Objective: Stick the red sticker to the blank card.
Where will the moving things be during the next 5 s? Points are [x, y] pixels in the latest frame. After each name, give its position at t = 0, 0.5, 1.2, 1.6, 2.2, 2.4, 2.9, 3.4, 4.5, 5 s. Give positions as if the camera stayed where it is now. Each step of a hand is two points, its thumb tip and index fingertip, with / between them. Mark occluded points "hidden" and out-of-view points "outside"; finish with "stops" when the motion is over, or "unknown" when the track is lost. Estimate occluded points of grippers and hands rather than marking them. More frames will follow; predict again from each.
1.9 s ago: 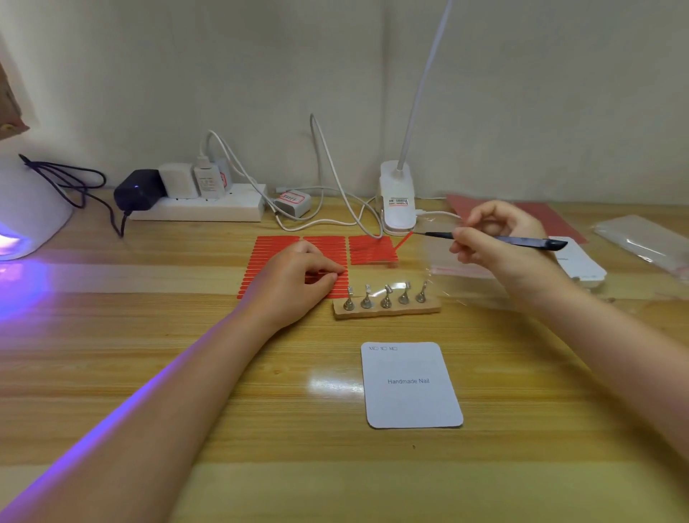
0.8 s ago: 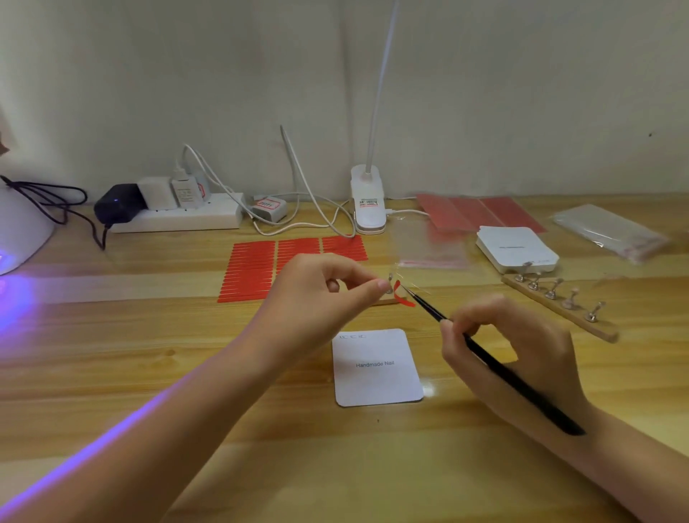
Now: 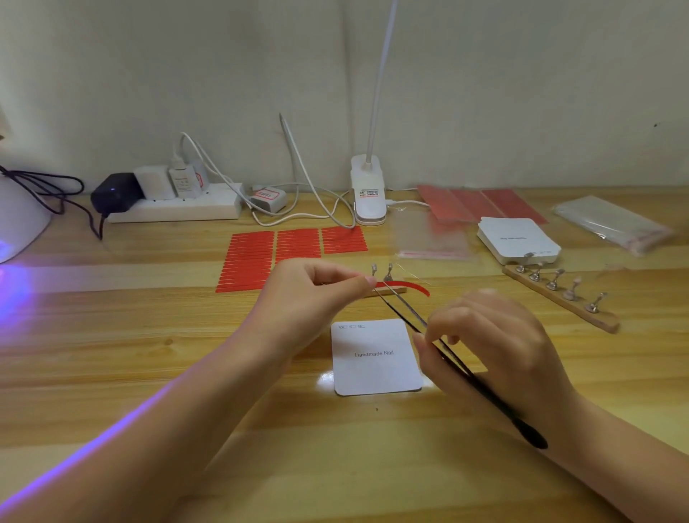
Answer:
black tweezers: [461, 367] [493, 337] [496, 328] [497, 329] [513, 327] [515, 352] [504, 368] [501, 373] [496, 373] [498, 364]
red sticker strip: [402, 284] [374, 271] [380, 268] [381, 271] [373, 288] [377, 313] [377, 330] [376, 335] stops
left hand: [378, 275]/[378, 281] [355, 268]/[350, 277] [360, 268]/[355, 275] [360, 273]/[355, 279] [350, 278]/[347, 292] [350, 308]/[345, 325] [347, 325]/[347, 339] [347, 327]/[348, 341] [347, 332]/[340, 347] [348, 335]/[340, 349]
right hand: [420, 319]/[426, 331] [450, 309]/[462, 312] [452, 301]/[462, 301] [445, 296]/[462, 298] [449, 300]/[475, 302] [444, 325]/[468, 327] [444, 347]/[449, 338] [441, 354]/[449, 352] [439, 355]/[445, 353] [436, 346]/[448, 355]

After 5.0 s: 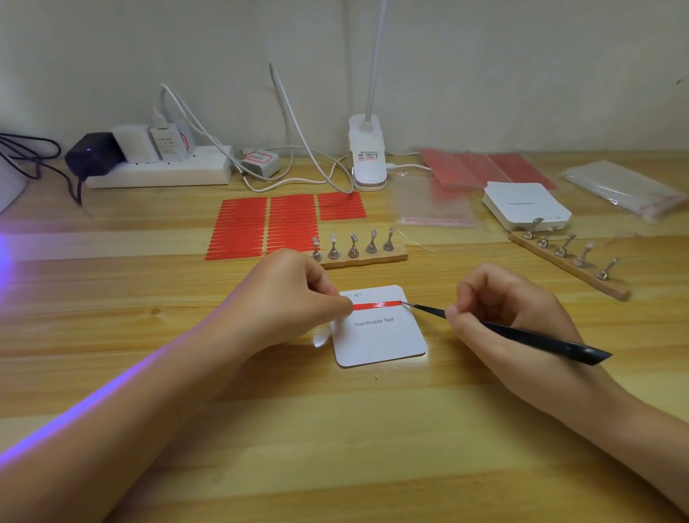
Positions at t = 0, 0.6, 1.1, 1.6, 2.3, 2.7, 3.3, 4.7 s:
black tweezers: [506, 331] [505, 322] [535, 305] [494, 288] [450, 317] [431, 323] [432, 314] [444, 311]
left hand: [346, 303]/[337, 317] [349, 307]/[339, 318] [347, 309]/[339, 320] [347, 308]/[339, 320] [344, 304]/[337, 319] [344, 310]/[331, 321] [382, 338]/[386, 309] [361, 336]/[342, 313]
right hand: [439, 313]/[453, 321] [439, 301]/[453, 305] [482, 277]/[475, 279] [441, 242]/[428, 277] [411, 280]/[396, 304] [394, 296]/[391, 312] [387, 324]/[384, 308] [396, 313]/[396, 300]

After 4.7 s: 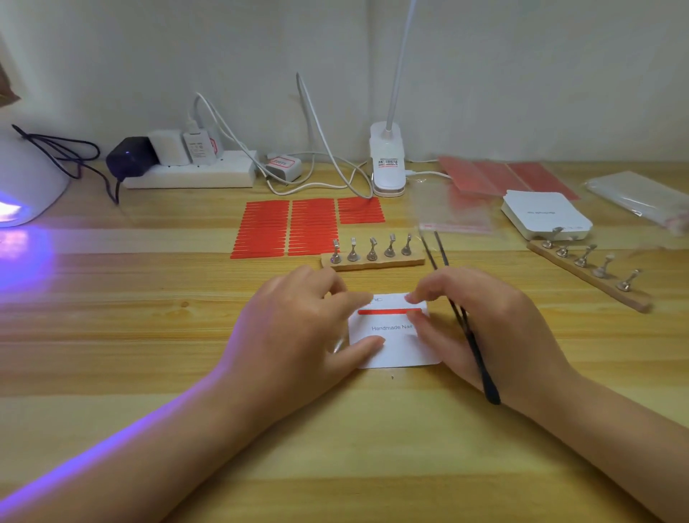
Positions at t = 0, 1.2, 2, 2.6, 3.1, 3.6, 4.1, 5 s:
black tweezers: [461, 315] [450, 342] [473, 303] [492, 271] [483, 278] [482, 283] [490, 277] [530, 274]
red sticker strip: [388, 312] [383, 311] [384, 306] [392, 283] [389, 283] [388, 288] [396, 276] [387, 284]
white Handmade Nail card: [392, 330] [390, 329] [388, 324] [387, 305] [390, 306] [385, 312] [398, 298] [386, 305]
left hand: [379, 336]/[360, 313] [387, 337]/[377, 327] [378, 333]/[355, 287] [363, 284]/[378, 278] [369, 286]/[389, 282] [367, 290]/[386, 296] [373, 291]/[395, 289] [358, 287]/[385, 290]
right hand: [413, 315]/[413, 303] [402, 321]/[399, 322] [414, 307]/[424, 296] [422, 278]/[454, 260] [412, 285]/[450, 269] [416, 288]/[445, 274] [421, 272]/[451, 266] [563, 203]/[441, 246]

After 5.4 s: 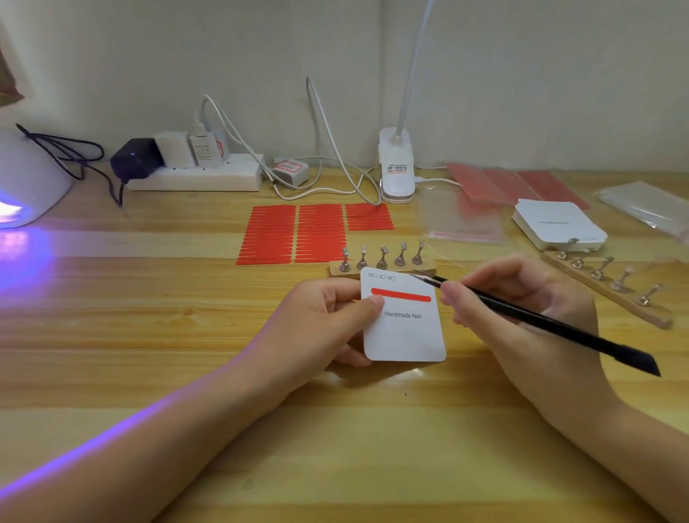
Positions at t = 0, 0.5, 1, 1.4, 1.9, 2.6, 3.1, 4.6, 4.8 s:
black tweezers: [533, 318] [493, 340] [483, 357] [479, 364] [484, 361] [483, 358] [481, 361] [522, 348] [530, 342]
left hand: [380, 300]/[406, 298] [377, 301]/[406, 298] [376, 304]/[406, 297] [376, 305]/[415, 297] [379, 304]/[411, 294] [375, 305]/[408, 295] [378, 305]/[410, 295] [365, 299]/[392, 285] [365, 298]/[391, 285]
right hand: [449, 292]/[460, 286] [407, 301]/[424, 304] [405, 308]/[417, 318] [404, 308]/[419, 321] [408, 301]/[425, 321] [406, 306]/[421, 321] [408, 304]/[424, 323] [441, 294]/[458, 308] [451, 290]/[469, 304]

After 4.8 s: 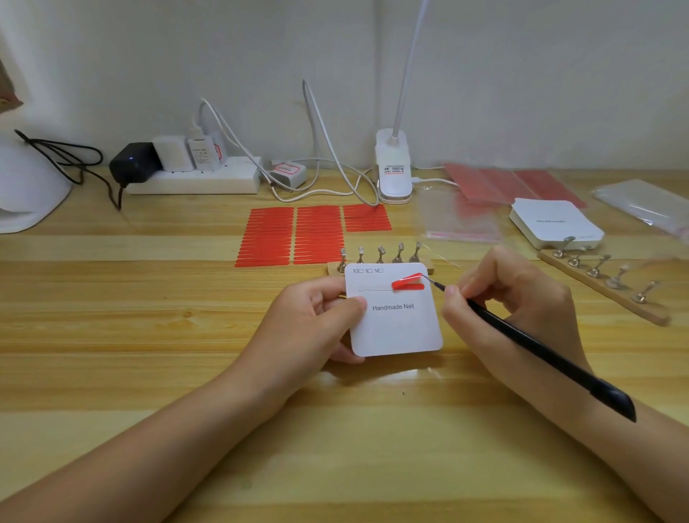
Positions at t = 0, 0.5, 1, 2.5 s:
black tweezers: [525, 340] [543, 320] [554, 307] [614, 231]
red sticker strip: [405, 283] [420, 275] [433, 268] [486, 269]
white Handmade Nail card: [393, 308] [390, 306] [388, 306] [387, 330]
left hand: [362, 298]/[388, 285] [360, 297]/[385, 286] [359, 296]/[386, 287] [378, 305]/[382, 248]
right hand: [448, 290]/[465, 303] [463, 275]/[484, 287] [475, 265]/[496, 277] [515, 244]/[551, 254]

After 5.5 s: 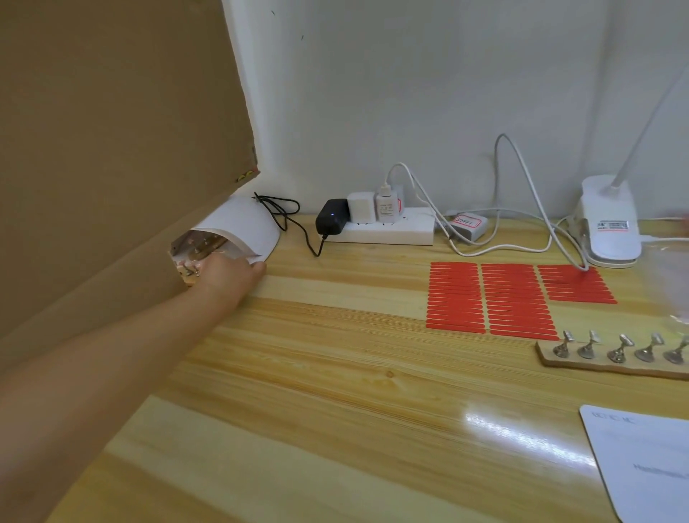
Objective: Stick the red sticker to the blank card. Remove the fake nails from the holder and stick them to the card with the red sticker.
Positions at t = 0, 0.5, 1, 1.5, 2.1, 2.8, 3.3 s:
wooden holder with empty metal stands: [618, 361] [618, 361] [618, 361] [618, 361] [665, 361] [655, 356] [688, 352]
wooden holder with pink fake nails: hidden hidden hidden [563, 378] [549, 371] [559, 369] [639, 376]

